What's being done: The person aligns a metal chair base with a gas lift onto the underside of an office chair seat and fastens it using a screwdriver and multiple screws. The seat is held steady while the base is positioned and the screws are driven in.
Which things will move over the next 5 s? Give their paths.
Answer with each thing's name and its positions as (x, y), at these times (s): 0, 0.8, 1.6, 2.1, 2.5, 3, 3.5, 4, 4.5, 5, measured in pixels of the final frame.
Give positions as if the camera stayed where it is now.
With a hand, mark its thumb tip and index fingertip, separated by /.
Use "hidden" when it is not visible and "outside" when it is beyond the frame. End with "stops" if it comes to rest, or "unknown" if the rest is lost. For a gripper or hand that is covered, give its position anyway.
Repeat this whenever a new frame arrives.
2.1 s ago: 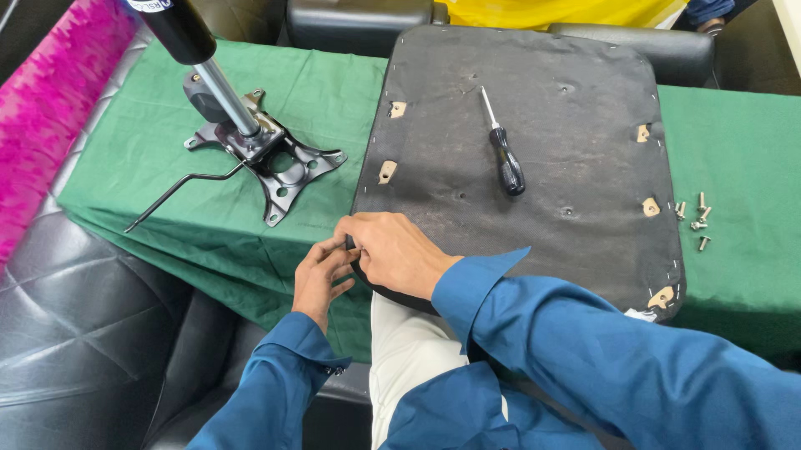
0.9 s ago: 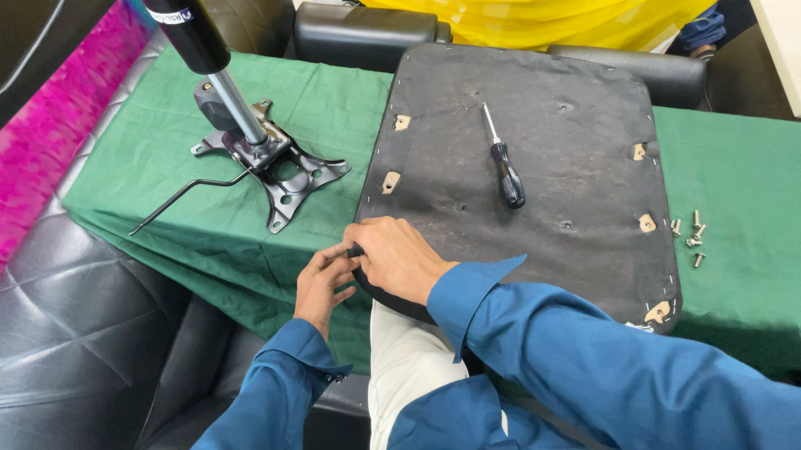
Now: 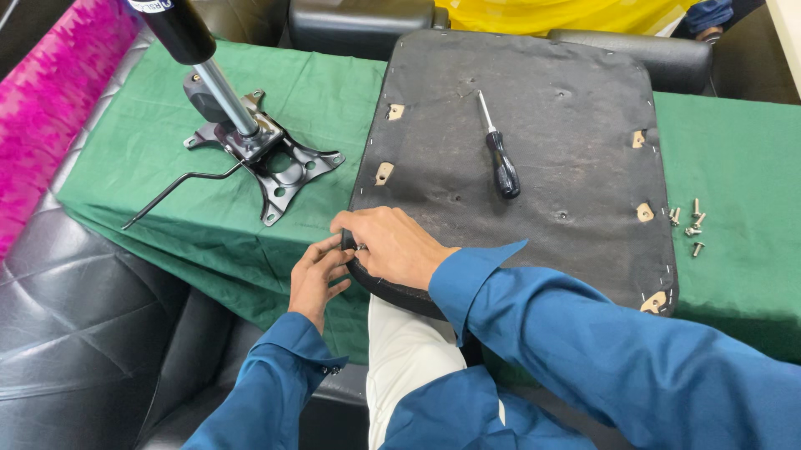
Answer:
right hand: (366, 251)/(338, 230) (354, 251)/(329, 213) (357, 253)/(326, 219) (355, 255)/(351, 233) (364, 260)/(338, 249) (364, 258)/(340, 243) (361, 250)/(341, 235) (357, 258)/(345, 240) (352, 262)/(338, 244) (363, 260)/(337, 246)

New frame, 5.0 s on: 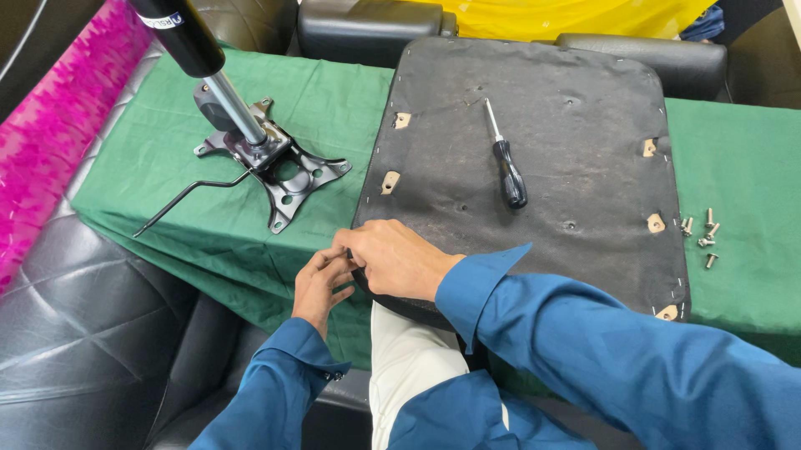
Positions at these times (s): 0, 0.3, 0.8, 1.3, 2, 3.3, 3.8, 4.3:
silver screw: hidden hidden hidden hidden hidden (690, 222) (664, 163) hidden
left hand: (343, 260)/(347, 249) (345, 262)/(350, 248) (345, 261)/(349, 251) (346, 263)/(349, 248) (347, 264)/(349, 249) (399, 236)/(367, 207) stops
right hand: (369, 267)/(343, 253) (358, 264)/(353, 244) (372, 266)/(351, 252) (367, 263)/(366, 247) (350, 257)/(344, 226) (696, 217)/(704, 216) (668, 170)/(675, 166) (495, 207)/(508, 172)

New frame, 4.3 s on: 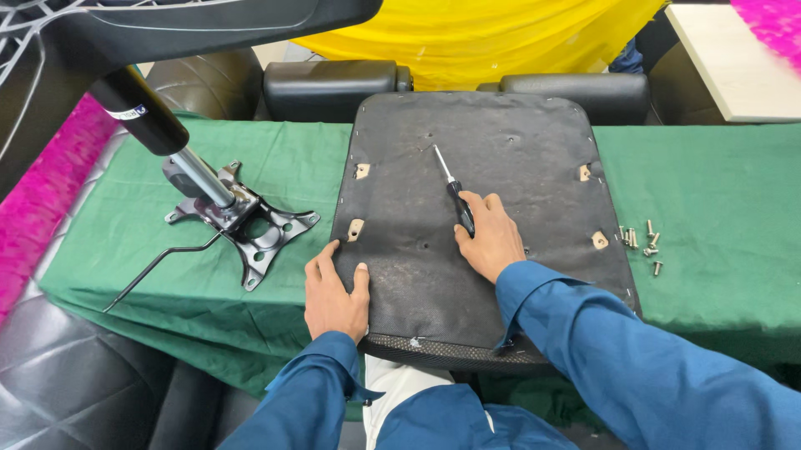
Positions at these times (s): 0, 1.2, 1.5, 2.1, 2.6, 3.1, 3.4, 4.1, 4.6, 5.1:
black-handled screwdriver: (457, 194) (704, 233) (702, 237) (720, 237) stops
metal chair base with gas lift: (204, 179) (204, 179) (204, 179) (204, 179) (204, 179) (194, 167) (177, 162) (255, 95) (438, 82) (553, 117)
left hand: (362, 266)/(334, 242) (362, 270)/(332, 244) (362, 272)/(331, 246) (266, 223)/(227, 233) (191, 145)/(135, 161) (206, 137)/(202, 156) (191, 150)/(178, 151) (276, 83)/(252, 76) (449, 78)/(434, 73) (564, 115)/(553, 110)
right hand: (456, 228)/(464, 194) (697, 253)/(717, 241) (705, 248)/(737, 244) (520, 180)/(526, 168) (351, 225)/(354, 210) (347, 223)/(347, 206) (348, 220)/(349, 197) (337, 211)/(353, 154) (437, 210)/(462, 155) (526, 215)/(539, 171)

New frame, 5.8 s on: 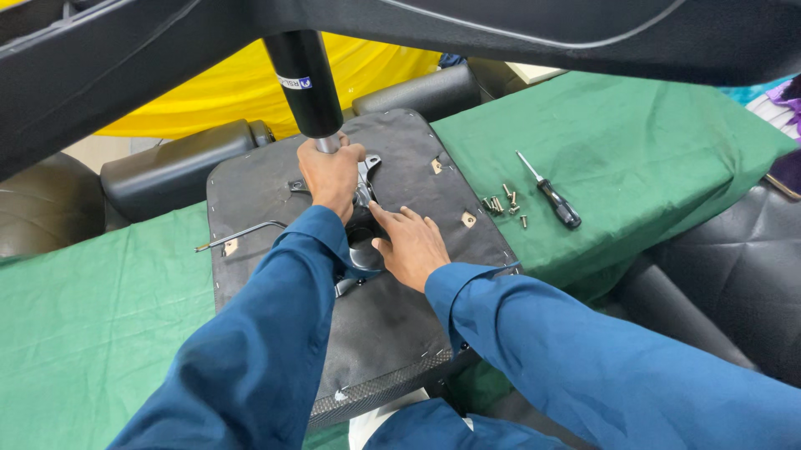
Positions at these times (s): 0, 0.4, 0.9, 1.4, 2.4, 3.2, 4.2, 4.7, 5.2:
left hand: (360, 152)/(347, 150) (361, 149)/(348, 151) (332, 223)/(306, 207) (346, 307)/(311, 280) (338, 317)/(305, 286) (338, 314)/(309, 286) (316, 289)/(306, 288) (316, 286)/(308, 286) (323, 311)/(306, 285)
right hand: (379, 245)/(374, 203) (380, 256)/(376, 205) (398, 272)/(402, 237) (401, 271)/(400, 240) (409, 268)/(409, 245) (415, 266)/(408, 243) (397, 246)/(403, 242) (399, 245)/(405, 237) (418, 262)/(420, 244)

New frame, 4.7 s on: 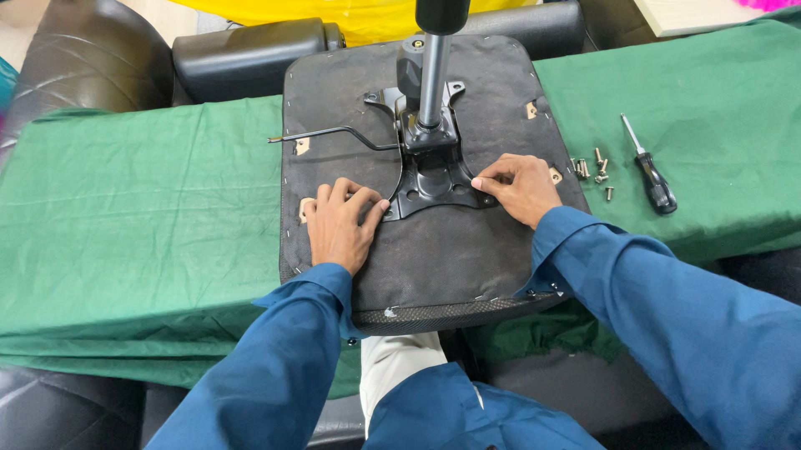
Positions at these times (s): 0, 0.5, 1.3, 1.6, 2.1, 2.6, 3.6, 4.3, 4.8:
left hand: (386, 205)/(378, 205) (390, 231)/(377, 202) (387, 229)/(375, 204) (387, 229)/(376, 203) (387, 229)/(376, 205) (383, 225)/(375, 206) (404, 169)/(394, 178) (403, 207)/(376, 194) (397, 240)/(373, 209)
right hand: (475, 184)/(481, 177) (492, 205)/(496, 187) (492, 212)/(488, 189) (489, 213)/(489, 188) (487, 208)/(489, 186) (487, 207)/(488, 187) (488, 203)/(494, 187) (486, 214)/(491, 189) (486, 218)/(492, 194)

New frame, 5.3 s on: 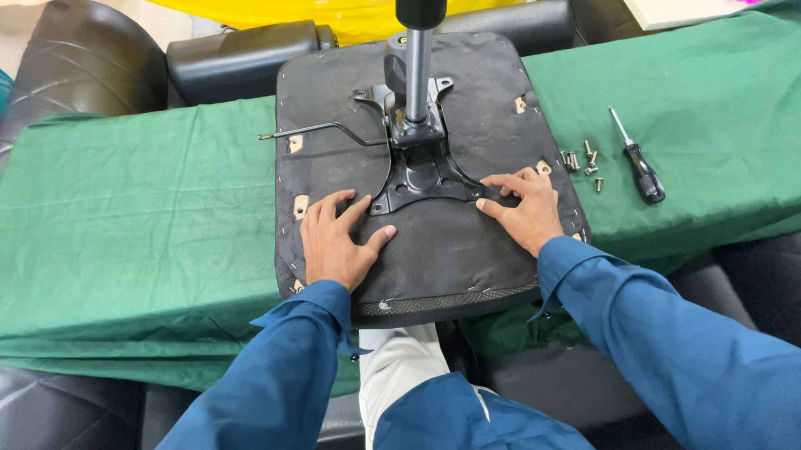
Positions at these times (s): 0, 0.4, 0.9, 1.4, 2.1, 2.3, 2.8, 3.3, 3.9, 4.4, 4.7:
silver screw: hidden hidden hidden hidden hidden hidden (576, 156) (521, 132) (593, 155) hidden hidden
right hand: (480, 208)/(484, 185) (480, 207)/(484, 186) (478, 212)/(482, 185) (504, 180)/(505, 171) (573, 156)/(563, 139) (576, 160)/(567, 141) (577, 160)/(572, 147) (534, 133)/(528, 123) (598, 156)/(603, 151) (577, 174)/(583, 159) (579, 175)/(589, 163)

